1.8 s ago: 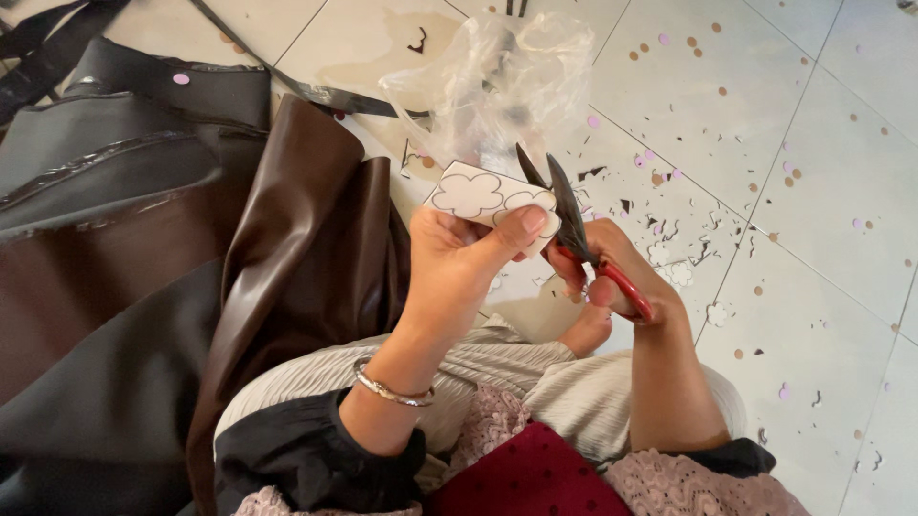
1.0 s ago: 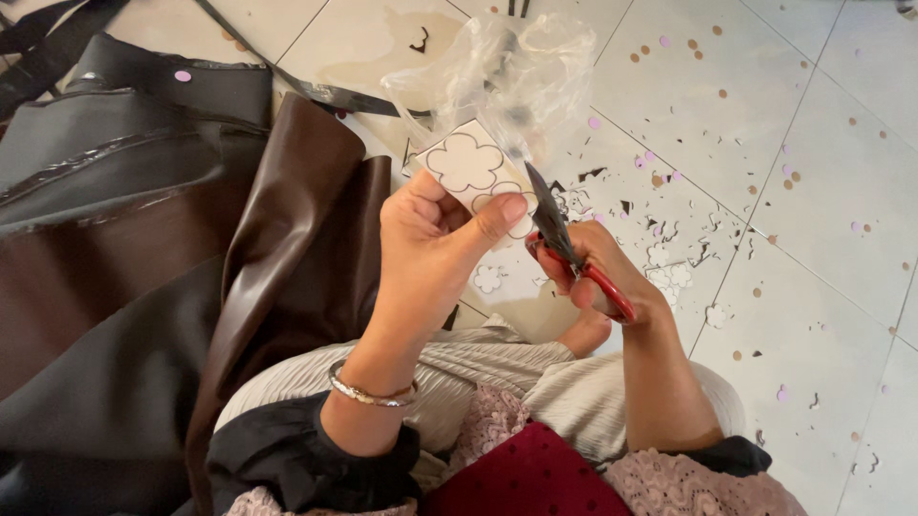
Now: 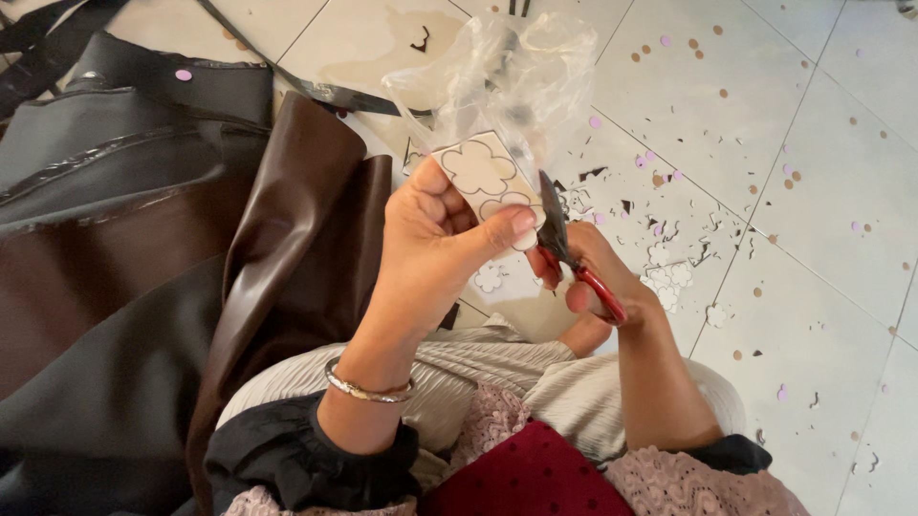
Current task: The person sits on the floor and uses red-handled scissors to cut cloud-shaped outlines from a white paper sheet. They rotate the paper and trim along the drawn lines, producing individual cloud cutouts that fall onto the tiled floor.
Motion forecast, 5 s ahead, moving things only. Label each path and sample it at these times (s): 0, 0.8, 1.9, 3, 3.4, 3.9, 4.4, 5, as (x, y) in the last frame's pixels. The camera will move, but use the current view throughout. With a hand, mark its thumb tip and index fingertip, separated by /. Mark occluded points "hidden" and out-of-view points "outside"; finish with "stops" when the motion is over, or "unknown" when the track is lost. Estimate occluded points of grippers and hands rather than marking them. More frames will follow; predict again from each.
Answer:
red-handled scissors: (571, 262) (573, 271) (550, 251) (568, 250) (578, 254) (582, 255) (579, 255) (587, 252)
white sheet with cloud outlines: (491, 186) (491, 211) (509, 159) (486, 142) (494, 145) (492, 149) (485, 145) (438, 118)
left hand: (524, 218)/(502, 174) (516, 232)/(493, 169) (507, 199)/(470, 166) (479, 194)/(443, 149) (483, 197)/(445, 145) (481, 200)/(444, 146) (476, 194)/(439, 140) (446, 171)/(403, 123)
right hand: (588, 301)/(552, 275) (596, 305)/(571, 276) (548, 280)/(528, 267) (556, 301)/(560, 264) (559, 304)/(574, 265) (563, 304)/(582, 267) (578, 307)/(574, 275) (585, 288)/(572, 266)

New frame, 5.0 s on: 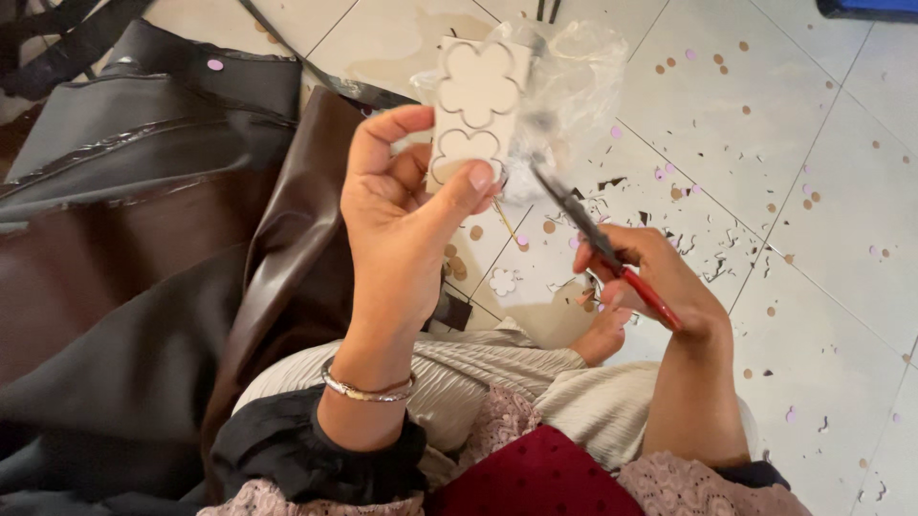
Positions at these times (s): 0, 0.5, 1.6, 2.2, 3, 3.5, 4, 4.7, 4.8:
white sheet with cloud outlines: (475, 115) (461, 112) (486, 123) (483, 126) (476, 125) (476, 126) (482, 130) (497, 141) (499, 143)
left hand: (480, 167)/(439, 118) (477, 163)/(429, 110) (495, 181)/(454, 118) (493, 181)/(450, 121) (491, 177)/(448, 124) (493, 178)/(449, 123) (498, 183)/(449, 123) (500, 192)/(453, 118) (500, 193)/(453, 117)
right hand: (606, 293)/(590, 271) (580, 312)/(591, 292) (587, 321)/(587, 287) (580, 321)/(585, 287) (582, 326)/(578, 285) (590, 326)/(577, 285) (593, 327)/(574, 284) (586, 320)/(585, 288) (584, 321)/(588, 290)

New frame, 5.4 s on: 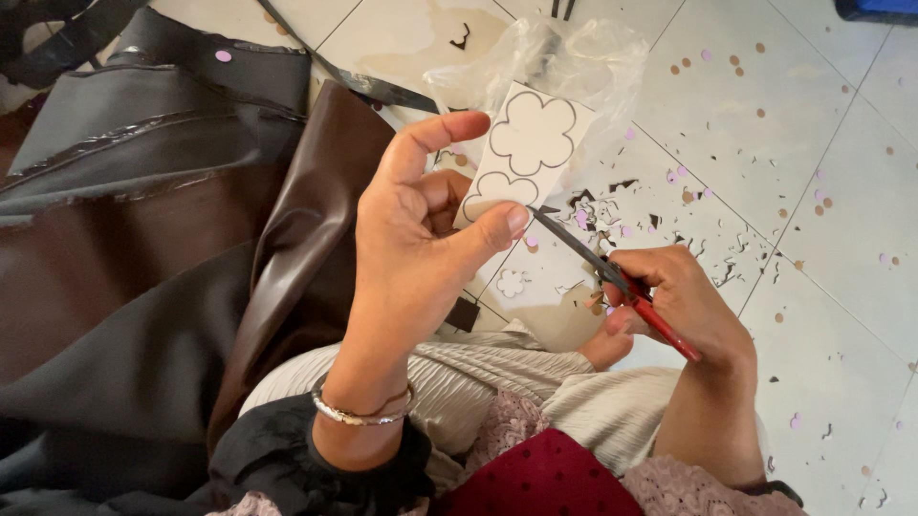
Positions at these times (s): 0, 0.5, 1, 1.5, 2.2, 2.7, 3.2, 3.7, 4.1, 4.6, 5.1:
red-handled scissors: (612, 277) (613, 275) (611, 273) (609, 273) (609, 272) (654, 231) (615, 269) (617, 269) (624, 275) (628, 279) (617, 282)
white sheet with cloud outlines: (522, 159) (521, 162) (519, 162) (519, 164) (521, 162) (469, 120) (468, 145) (488, 154) (501, 163) (510, 165) (548, 195)
left hand: (524, 211)/(483, 125) (518, 213)/(481, 130) (518, 210)/(482, 134) (518, 211)/(484, 136) (514, 210)/(480, 133) (486, 165)/(461, 124) (508, 173)/(482, 134) (519, 181)/(502, 134) (532, 192)/(506, 136) (545, 201)/(510, 132) (576, 228)/(536, 145)
right hand: (599, 331)/(622, 305) (597, 332)/(630, 305) (606, 323)/(633, 302) (600, 327)/(626, 304) (592, 316)/(615, 304) (657, 289)/(613, 266) (608, 302)/(598, 299) (611, 315)/(597, 297) (656, 324)/(585, 292) (649, 322)/(590, 291) (656, 322)/(572, 302)

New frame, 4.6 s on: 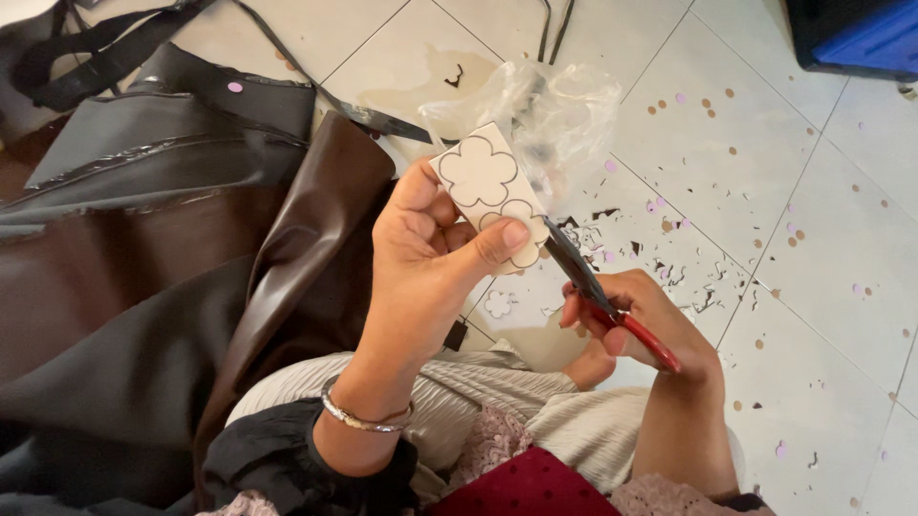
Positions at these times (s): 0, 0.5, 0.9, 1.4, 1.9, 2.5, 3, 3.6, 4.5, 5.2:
red-handled scissors: (602, 302) (592, 305) (581, 301) (585, 306) (578, 302) (574, 302) (573, 303) (579, 307) (573, 298) (571, 296)
white sheet with cloud outlines: (491, 195) (525, 222) (524, 215) (532, 232) (540, 232) stops
left hand: (520, 227)/(491, 166) (549, 252)/(515, 178) (547, 241)/(522, 187) (552, 252)/(524, 185) (563, 251)/(524, 182) (567, 250)/(534, 197) (569, 254)/(537, 200) (572, 256)/(539, 209) (558, 239)/(534, 232) (556, 237)/(535, 235)
right hand: (619, 341)/(570, 314) (624, 341)/(552, 324) (611, 337)/(539, 316) (633, 348)/(539, 326) (612, 343)/(529, 306) (608, 341)/(526, 304) (597, 340)/(526, 300) (602, 342)/(528, 305) (598, 336)/(537, 315) (596, 335)/(528, 305)

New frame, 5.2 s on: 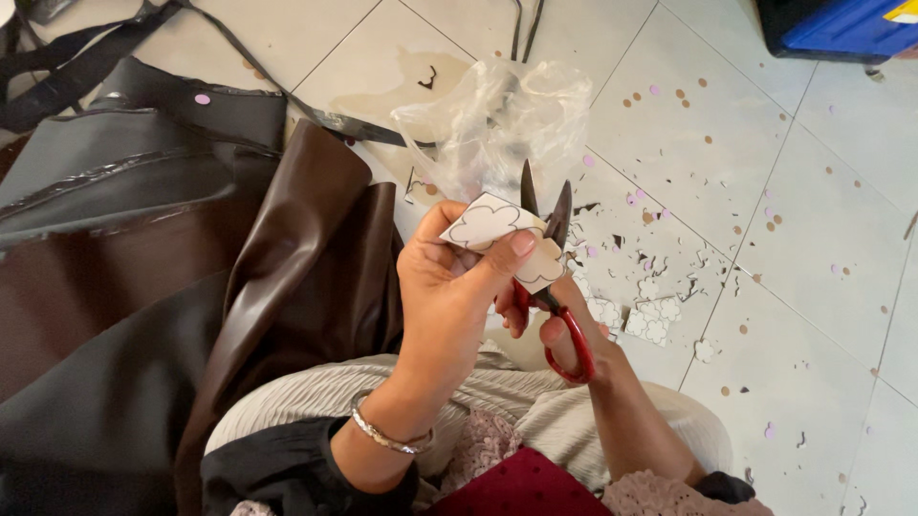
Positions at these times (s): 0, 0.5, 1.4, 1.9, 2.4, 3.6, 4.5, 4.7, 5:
red-handled scissors: (544, 294) (546, 297) (549, 295) (537, 278) (533, 280) (538, 285) (563, 287) stops
white sheet with cloud outlines: (506, 236) (508, 239) (508, 238) (435, 188) (444, 186) (463, 199) (482, 218) (494, 226) (503, 227)
left hand: (519, 236)/(500, 235) (519, 238)/(500, 234) (520, 239)/(502, 225) (457, 207)/(444, 171) (464, 209)/(446, 177) (481, 217)/(459, 178) (494, 235)/(476, 177) (503, 239)/(484, 179) (509, 246)/(487, 175)
right hand: (566, 332)/(504, 304) (566, 336)/(499, 296) (572, 332)/(527, 316) (512, 309)/(530, 301) (527, 333)/(528, 306) (539, 335)/(539, 311) (553, 330)/(563, 298) (550, 325)/(564, 304) (549, 323)/(567, 298)

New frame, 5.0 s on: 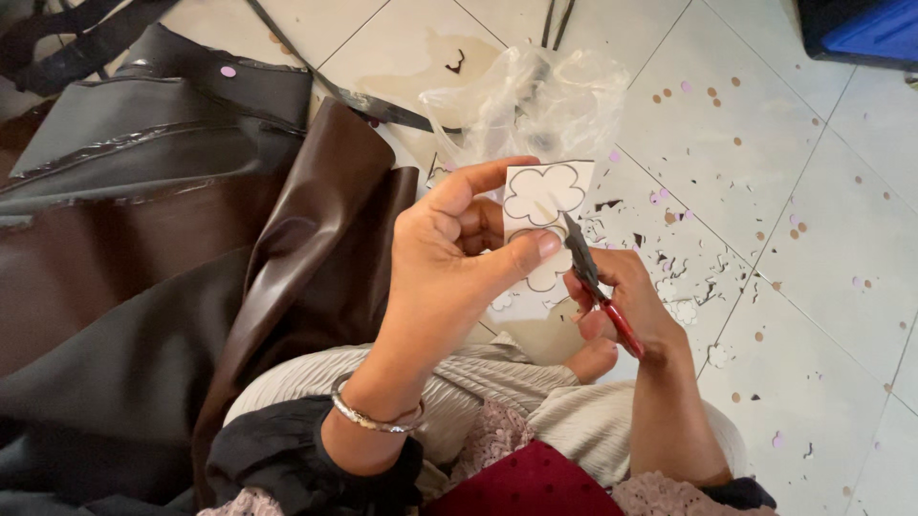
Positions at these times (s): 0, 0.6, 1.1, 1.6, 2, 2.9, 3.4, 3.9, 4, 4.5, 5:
red-handled scissors: (591, 284) (581, 279) (590, 269) (659, 239) (666, 234) (576, 270) (572, 278) (570, 273) (571, 273) (576, 277) (581, 284)
white sheet with cloud outlines: (544, 221) (540, 209) (492, 193) (548, 234) (579, 244) (523, 212) (532, 218) (538, 224) (540, 225) (546, 229) (547, 235)
left hand: (550, 240)/(530, 166) (554, 229)/(528, 176) (507, 195)/(481, 176) (571, 243)/(557, 198) (578, 257)/(562, 218) (541, 218)/(535, 219) (553, 221)/(538, 226) (556, 221)/(541, 215) (558, 222)/(545, 214) (566, 228)/(554, 221) (567, 234)/(558, 233)
right hand: (577, 320)/(592, 295) (579, 320)/(565, 291) (587, 311)/(548, 273) (605, 260)/(595, 250) (613, 251)/(610, 250) (579, 316)/(535, 249) (577, 321)/(539, 278) (579, 328)/(538, 291) (580, 329)/(536, 289) (588, 332)/(558, 301) (590, 336)/(567, 311)

